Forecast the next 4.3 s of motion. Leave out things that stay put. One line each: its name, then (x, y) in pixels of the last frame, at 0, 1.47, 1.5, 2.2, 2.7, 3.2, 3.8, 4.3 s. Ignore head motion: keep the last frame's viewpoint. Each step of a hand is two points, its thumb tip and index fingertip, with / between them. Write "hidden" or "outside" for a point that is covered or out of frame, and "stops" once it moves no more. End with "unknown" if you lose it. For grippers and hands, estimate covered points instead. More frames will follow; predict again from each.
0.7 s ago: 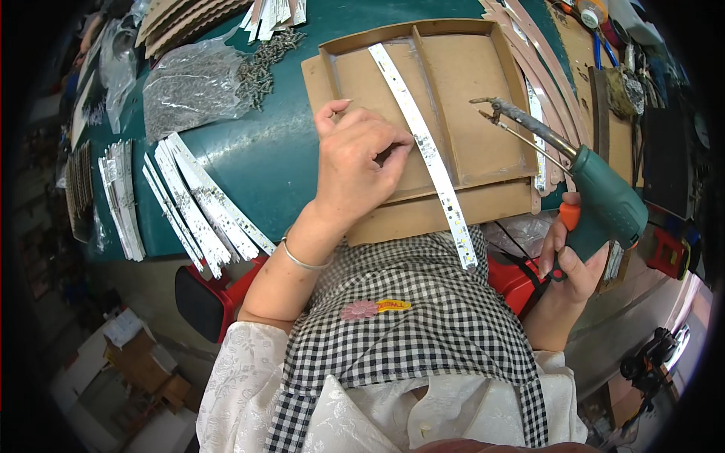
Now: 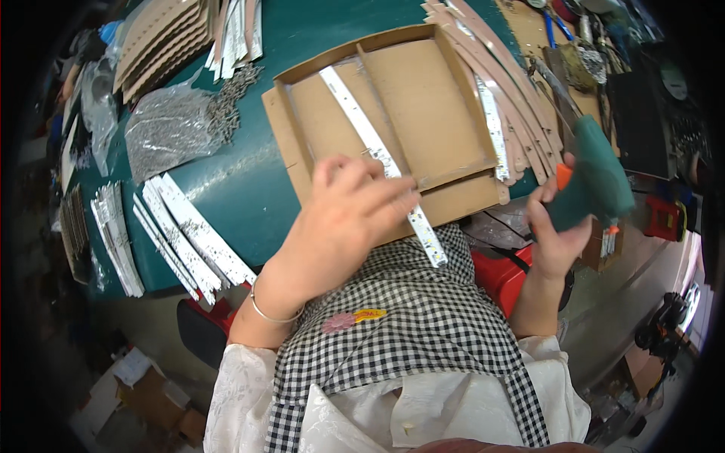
green soldering gun: (591, 172) (551, 129) (553, 130) (525, 161) (509, 192) (518, 174) (500, 131) (472, 119)
white LED circuit strip: hidden (211, 228) (207, 228) (393, 160) stops
left hand: (388, 219)/(408, 197) (248, 267)/(257, 251) (244, 267)/(252, 250) (257, 280)/(257, 260) (246, 123)/(236, 124) (248, 125)/(245, 124) (360, 162)/(362, 153) (359, 162)/(358, 148)
right hand: (530, 202)/(564, 156) (543, 153)/(567, 132) (545, 154)/(568, 133) (469, 220)/(498, 168) (451, 230)/(479, 182) (462, 216)/(488, 171) (443, 190)/(466, 144) (426, 177)/(439, 153)

